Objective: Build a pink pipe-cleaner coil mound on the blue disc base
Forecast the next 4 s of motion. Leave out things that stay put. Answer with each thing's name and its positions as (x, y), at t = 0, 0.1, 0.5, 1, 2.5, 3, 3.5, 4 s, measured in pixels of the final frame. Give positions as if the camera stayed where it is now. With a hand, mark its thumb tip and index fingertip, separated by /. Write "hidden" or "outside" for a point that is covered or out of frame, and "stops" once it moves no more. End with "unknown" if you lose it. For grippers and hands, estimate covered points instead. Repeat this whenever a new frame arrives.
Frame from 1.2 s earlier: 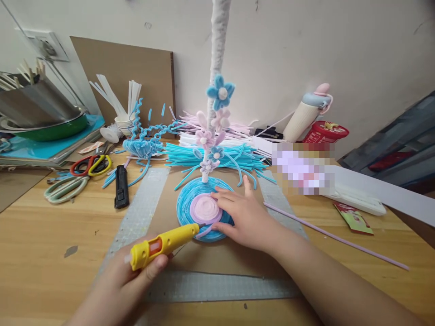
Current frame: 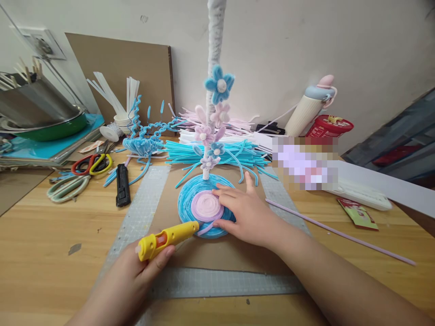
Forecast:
yellow hot glue gun: (165, 239) (164, 239) (159, 236) (159, 239) (131, 210) stops
left hand: (173, 247)/(172, 253) (171, 246)/(172, 249) (165, 242)/(165, 248) (167, 245)/(166, 245) (191, 221)/(191, 224) (196, 217)/(194, 222) (194, 217)/(196, 220) (194, 216)/(198, 220)
right hand: (213, 224)/(212, 207) (214, 224)/(214, 210) (213, 224)/(213, 209) (213, 224)/(211, 205) (209, 221)/(209, 206) (209, 222)/(208, 205) (219, 216)/(220, 212) (215, 219)/(214, 207)

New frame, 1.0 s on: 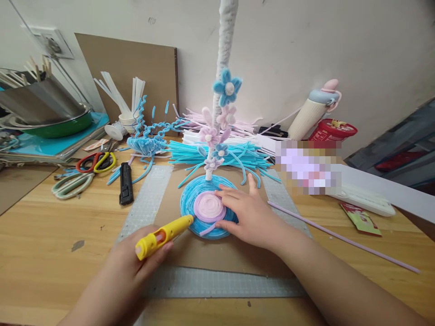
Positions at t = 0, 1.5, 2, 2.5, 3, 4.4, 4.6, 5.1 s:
yellow hot glue gun: (162, 237) (136, 207) stops
left hand: (170, 244)/(169, 244) (193, 221)/(193, 224) (198, 217)/(196, 222) (197, 217)/(199, 221) stops
right hand: (216, 224)/(213, 206) (212, 222)/(212, 207) (211, 222)/(211, 206) (222, 217)/(223, 213) (217, 220)/(217, 207) (217, 221)/(219, 211) stops

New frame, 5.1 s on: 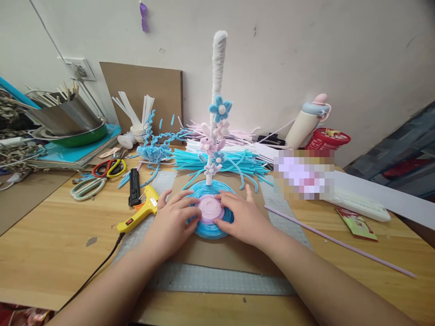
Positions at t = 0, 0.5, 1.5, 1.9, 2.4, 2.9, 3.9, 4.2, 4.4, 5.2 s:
yellow hot glue gun: (144, 206) (144, 206) (144, 206) (144, 206) (144, 206) (144, 206) (148, 204) (144, 202) (137, 206) (167, 209)
left hand: (196, 216)/(201, 221) (196, 217)/(201, 222) (196, 217)/(201, 222) (196, 218)/(201, 222) (196, 218)/(201, 221) (196, 218)/(200, 223) (151, 214)/(145, 201) (140, 217)/(139, 203) (142, 221)/(142, 228) (177, 215)/(173, 221)

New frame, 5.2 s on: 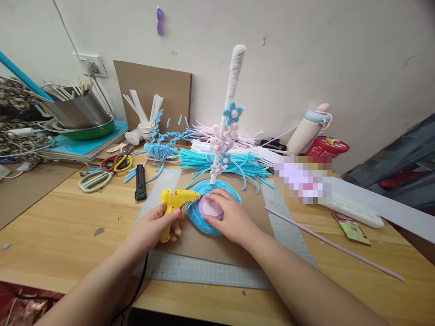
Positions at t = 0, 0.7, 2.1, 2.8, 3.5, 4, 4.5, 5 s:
yellow hot glue gun: (175, 203) (175, 200) (156, 214) (153, 209) (147, 211) stops
left hand: (184, 209)/(179, 215) (183, 201)/(181, 215) (164, 219)/(161, 235) (155, 216)/(155, 200) (180, 217)/(179, 223) (193, 223)/(208, 215) (184, 228)/(207, 216) (186, 232)/(207, 218)
right hand: (207, 217)/(203, 199) (207, 216)/(203, 199) (206, 217)/(198, 206) (206, 216)/(196, 209) (205, 216)/(197, 210) (207, 216)/(203, 201) (207, 216)/(203, 201) (207, 216)/(207, 199)

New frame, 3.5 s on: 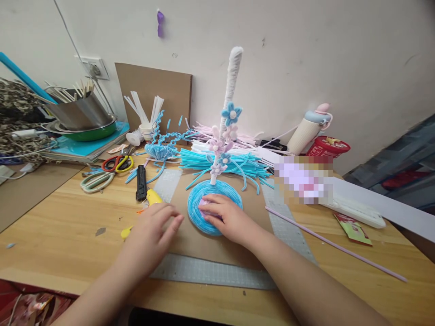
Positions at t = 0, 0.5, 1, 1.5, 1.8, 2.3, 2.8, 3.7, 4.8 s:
left hand: (181, 217)/(179, 223) (193, 223)/(208, 215) (185, 227)/(207, 216) (187, 232)/(208, 218) (189, 227)/(207, 218) (210, 215)/(211, 196) (213, 221)/(211, 198) (207, 225)/(210, 214) (201, 208)/(209, 203)
right hand: (206, 217)/(198, 210) (208, 216)/(203, 201) (207, 216)/(203, 202) (207, 216)/(207, 199) (207, 217)/(212, 199) (210, 215)/(211, 199) (208, 217)/(211, 199) (207, 216)/(211, 199) (206, 217)/(208, 192)

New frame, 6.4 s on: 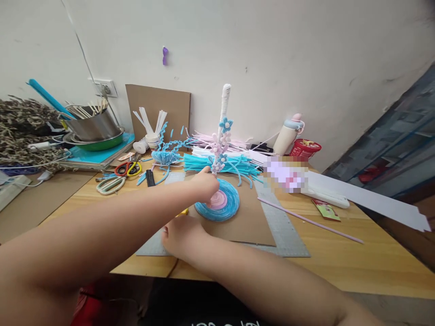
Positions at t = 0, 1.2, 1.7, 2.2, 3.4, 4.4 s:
yellow hot glue gun: hidden (275, 189) (257, 193) (255, 195) (263, 204) (264, 204)

